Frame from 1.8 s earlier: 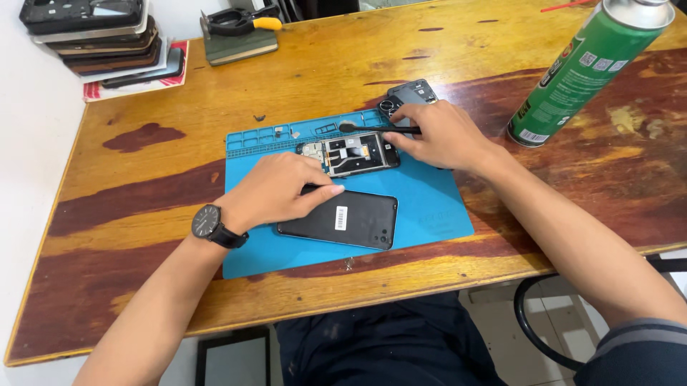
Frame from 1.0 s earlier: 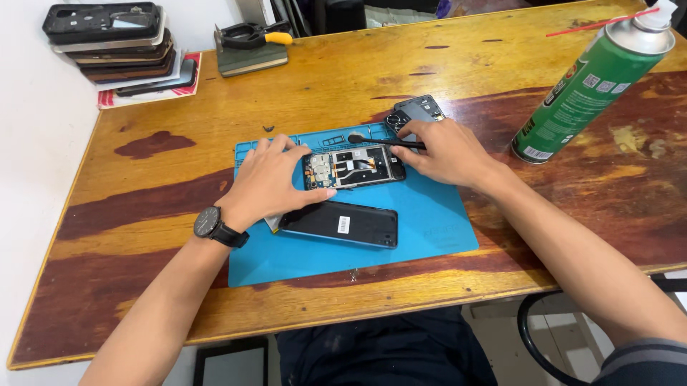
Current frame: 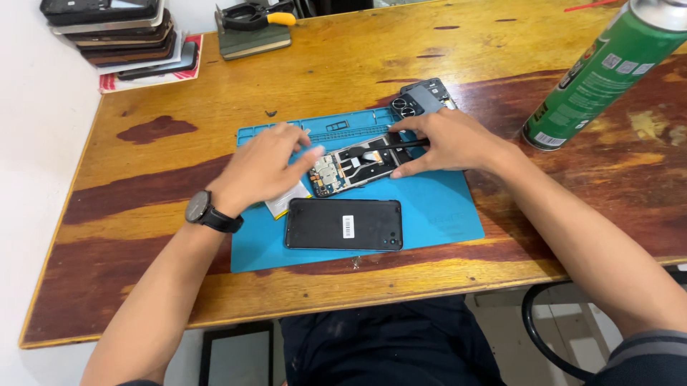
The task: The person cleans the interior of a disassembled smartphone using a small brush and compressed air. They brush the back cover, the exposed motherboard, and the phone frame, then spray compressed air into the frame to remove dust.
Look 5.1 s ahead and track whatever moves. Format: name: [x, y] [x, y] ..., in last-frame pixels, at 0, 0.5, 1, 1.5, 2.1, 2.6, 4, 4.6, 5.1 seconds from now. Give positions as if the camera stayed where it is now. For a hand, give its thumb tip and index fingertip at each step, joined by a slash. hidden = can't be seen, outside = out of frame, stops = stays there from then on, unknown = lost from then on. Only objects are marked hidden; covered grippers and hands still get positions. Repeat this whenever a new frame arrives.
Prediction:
opened phone frame: [360, 165] [356, 167] [357, 166] [357, 161] [358, 157] [358, 157] [338, 159] [339, 157] [351, 152]
small black-handled brush: [406, 145] [396, 148] [395, 148] [391, 144] [403, 155] [394, 163] [426, 170] stops
phone motherboard: [326, 175] [324, 176] [325, 175] [321, 168] [322, 160] [323, 161] [299, 160] [301, 157] [314, 155]
white battery with yellow edge: [288, 198] [281, 190] [279, 187] [269, 175] [257, 161] stops
left hand: [322, 154]/[305, 141] [303, 197]/[249, 176] [289, 212]/[256, 179] [334, 206]/[305, 144] [335, 193]/[315, 144] [336, 194]/[311, 149] [308, 189]/[296, 139] [309, 185]/[296, 136] [324, 181]/[307, 142]
right hand: [399, 183]/[396, 128] [396, 186]/[393, 130] [396, 185]/[396, 132] [396, 183]/[403, 122] [402, 166]/[438, 157] [391, 173]/[420, 163] [412, 138]/[425, 141] [417, 123]/[419, 118] [360, 181]/[346, 173]

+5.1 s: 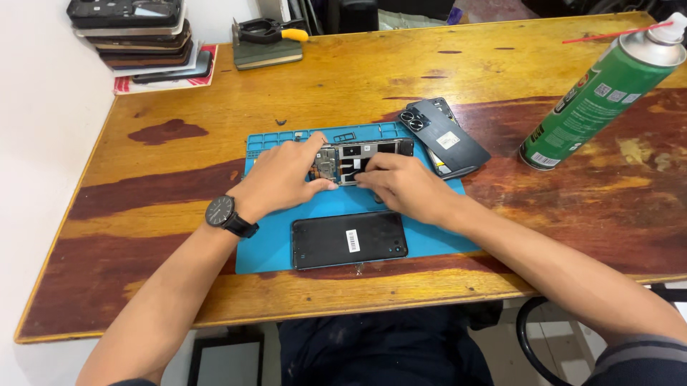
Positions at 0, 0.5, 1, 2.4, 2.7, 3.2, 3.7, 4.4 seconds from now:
right hand: [369, 190]/[356, 182] [352, 181]/[352, 176] stops

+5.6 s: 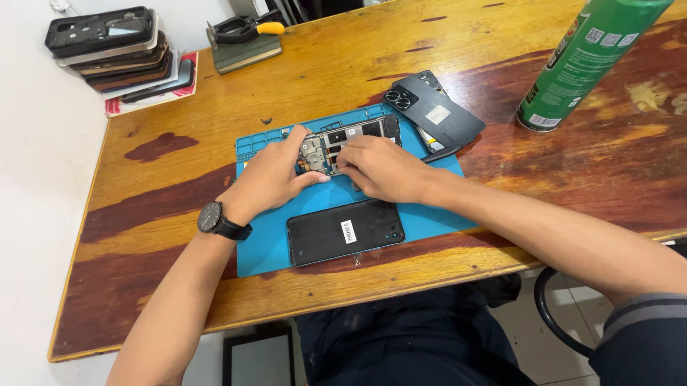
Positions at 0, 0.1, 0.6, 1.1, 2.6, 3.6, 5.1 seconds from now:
opened phone frame: [348, 146] [348, 146] [349, 145] [349, 144] [347, 146] [347, 153] [332, 153]
phone motherboard: [312, 154] [312, 154] [314, 155] [313, 154] [312, 155] [311, 162] [300, 168]
left hand: [328, 182]/[309, 138] [328, 181]/[307, 137] [328, 182]/[308, 138] [328, 181]/[308, 137] [326, 180]/[307, 136] [325, 184]/[304, 151] [313, 194]/[303, 149]
right hand: [346, 171]/[345, 167] [347, 170]/[345, 165] [345, 172]/[345, 168] [343, 171]/[346, 168] [347, 171]/[349, 168] [375, 99]/[384, 95] [380, 156]/[381, 153]

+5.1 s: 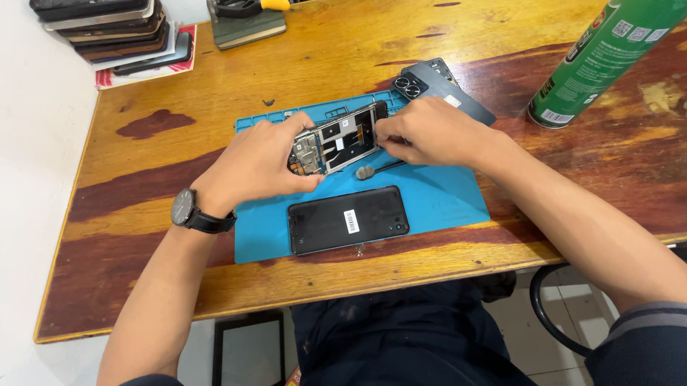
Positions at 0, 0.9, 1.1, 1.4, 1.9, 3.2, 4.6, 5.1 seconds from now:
opened phone frame: [339, 140] [340, 142] [340, 142] [340, 142] [340, 141] [339, 108] [310, 112] [311, 113]
phone motherboard: [306, 154] [306, 154] [306, 154] [307, 154] [307, 155] [317, 97] [344, 180] [347, 178]
left hand: [319, 182]/[309, 135] [316, 184]/[310, 133] [317, 183]/[311, 132] [316, 183]/[311, 133] [317, 183]/[311, 134] [312, 116]/[287, 79] [301, 113]/[299, 83] [302, 114]/[299, 85]
right hand: [389, 145]/[390, 142] [391, 148]/[393, 144] [391, 148]/[398, 146] [390, 150]/[396, 146] [392, 150]/[399, 148] [376, 123]/[377, 118] [364, 209]/[357, 204] [362, 205]/[357, 200]

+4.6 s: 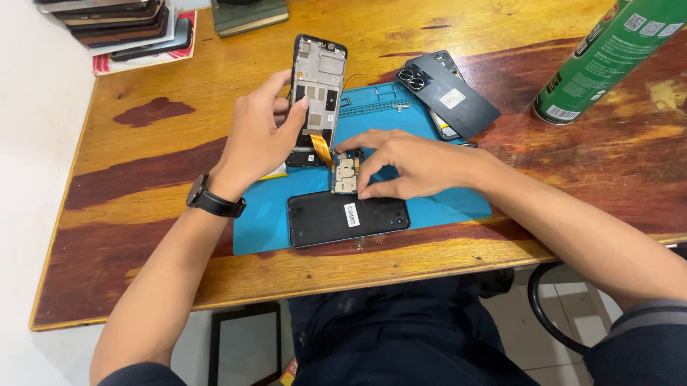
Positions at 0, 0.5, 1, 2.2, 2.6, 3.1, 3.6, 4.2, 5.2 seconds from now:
opened phone frame: [315, 102] [316, 103] [319, 104] [313, 119] [328, 121] [334, 120] [329, 118] stops
phone motherboard: [347, 173] [350, 171] [357, 172] [401, 111] stops
dark blue back cover with camera rings: [449, 95] [449, 95] [449, 95] [463, 91] [463, 86] [449, 87] stops
left hand: [305, 103]/[304, 71] [306, 103]/[304, 74] [308, 103]/[308, 83] [325, 117]/[307, 87] [336, 132]/[320, 93] [339, 134]/[330, 106] [334, 121]/[331, 110] [330, 116]/[336, 104] [333, 118]/[338, 109]
right hand: [367, 203]/[360, 197] [365, 198]/[360, 193] [360, 150]/[355, 151] [406, 93]/[408, 87] [400, 89]/[406, 87] [372, 117]/[375, 115] [361, 158]/[340, 147] [339, 161]/[339, 153] [338, 166]/[334, 158]

